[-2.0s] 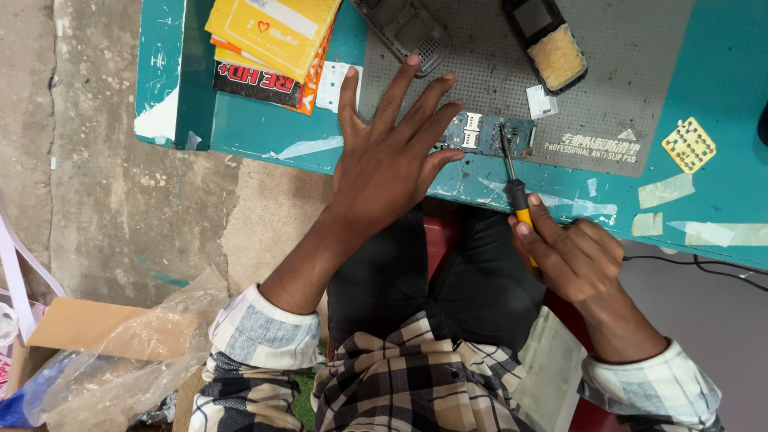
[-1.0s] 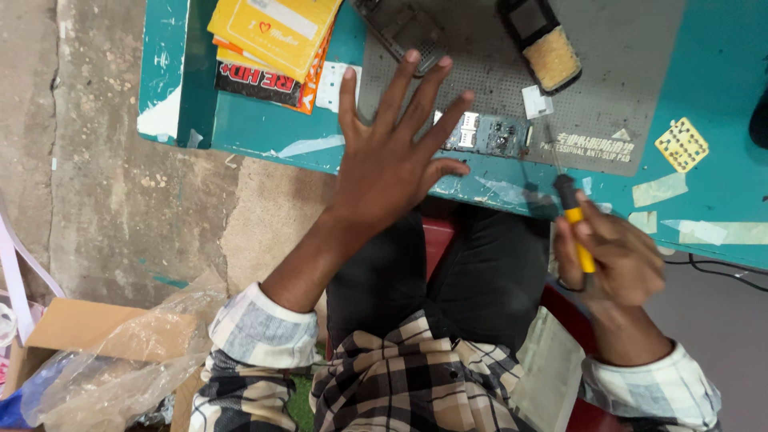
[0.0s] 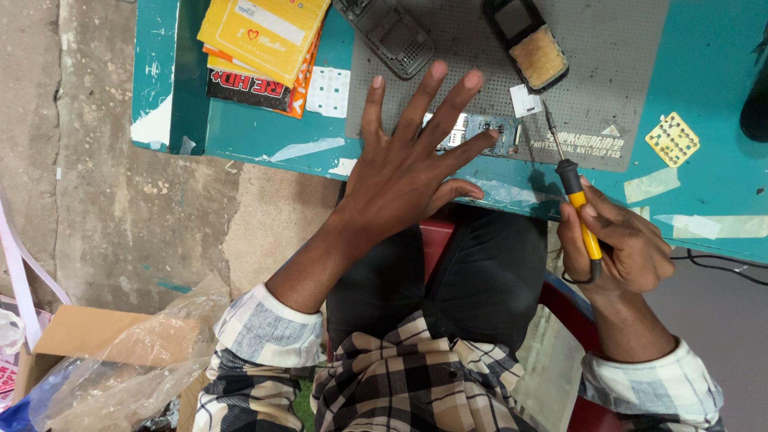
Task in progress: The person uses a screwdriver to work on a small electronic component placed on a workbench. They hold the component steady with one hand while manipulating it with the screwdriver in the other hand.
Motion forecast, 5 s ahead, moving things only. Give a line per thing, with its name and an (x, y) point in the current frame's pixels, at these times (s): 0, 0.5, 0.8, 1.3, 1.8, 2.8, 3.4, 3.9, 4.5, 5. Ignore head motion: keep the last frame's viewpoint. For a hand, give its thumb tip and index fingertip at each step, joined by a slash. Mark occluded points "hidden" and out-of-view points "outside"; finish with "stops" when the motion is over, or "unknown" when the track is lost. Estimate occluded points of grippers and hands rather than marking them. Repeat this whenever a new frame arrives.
yellow and black screwdriver-like tool: (574, 190) (571, 188) (572, 187) (571, 191) (567, 197) (561, 201) (557, 204) (558, 204) (554, 207) (551, 210)
small blue phone circuit board: (473, 133) (472, 133) (473, 131) (472, 138) (472, 138) (467, 149) (466, 148) (465, 148) (462, 151) (461, 153)
left hand: (477, 202)/(490, 142) (479, 198)/(485, 132) (481, 194)/(485, 129) (484, 195)/(473, 120) (464, 172)/(456, 129) (459, 181)/(457, 156) (464, 203)/(479, 170) (464, 201)/(475, 174) (459, 200)/(464, 173) (455, 192)/(460, 175)
right hand: (570, 199)/(590, 216) (568, 198)/(588, 217) (567, 197)/(587, 215) (566, 201)/(586, 219) (563, 207)/(582, 226) (557, 214)/(576, 231) (552, 216)/(573, 230) (551, 215)/(573, 230) (547, 217)/(568, 232) (546, 223)/(566, 236)

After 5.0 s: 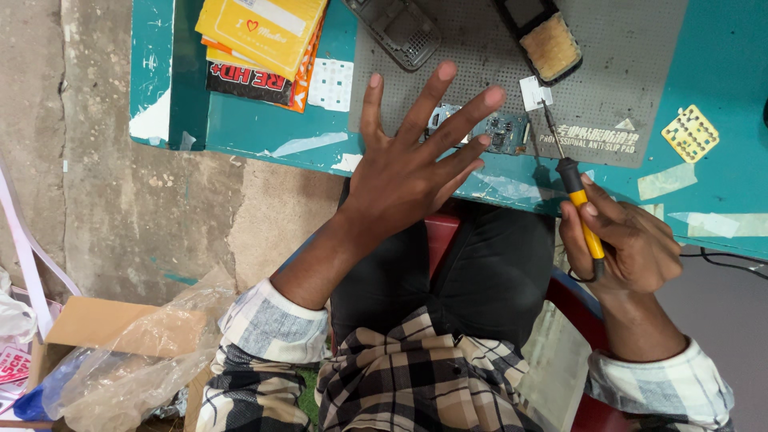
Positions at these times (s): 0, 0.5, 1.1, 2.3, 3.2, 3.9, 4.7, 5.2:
yellow and black screwdriver-like tool: (575, 188) (574, 191) (531, 200) (513, 199) (515, 199) (517, 192) stops
left hand: (474, 171)/(479, 153) (468, 166)/(476, 150) (470, 168)/(475, 144) (475, 173)/(473, 143) (464, 157)/(458, 139) (472, 153)/(463, 135) stops
right hand: (569, 202)/(591, 215) (567, 203)/(590, 217) (528, 218)/(548, 224) (512, 217)/(523, 218) (515, 217)/(528, 220) (519, 213)/(527, 212) (524, 212)/(530, 214) (526, 212)/(530, 211)

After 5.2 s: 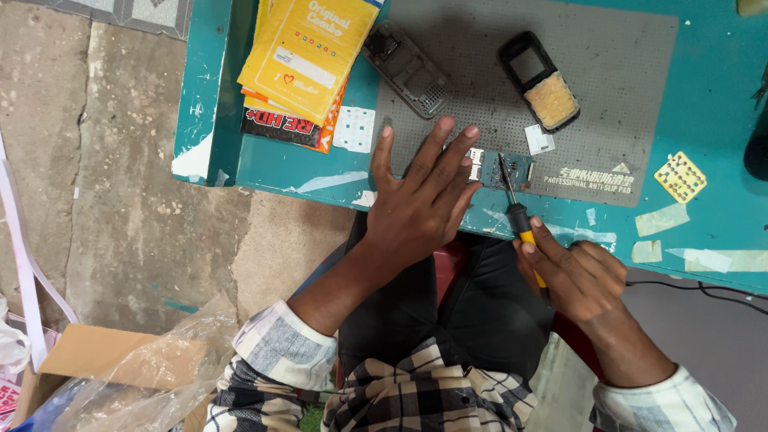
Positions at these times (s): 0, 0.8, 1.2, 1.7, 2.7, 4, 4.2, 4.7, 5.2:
yellow and black screwdriver-like tool: (520, 223) (519, 224) (519, 226) (519, 224) (517, 229) (511, 231) stops
small blue phone circuit board: (491, 168) (490, 169) (489, 171) (489, 169) (487, 172) (481, 178) stops
left hand: (476, 187)/(466, 164) (475, 189)/(465, 165) (474, 190)/(464, 166) (473, 190)/(463, 164) (472, 197)/(463, 168) (465, 199)/(458, 177) (463, 200)/(455, 178) stops
right hand: (526, 243)/(530, 242) (524, 243)/(527, 239) (525, 242)/(526, 241) (523, 241)/(524, 239) (521, 246)/(523, 243) (515, 249)/(519, 248) stops

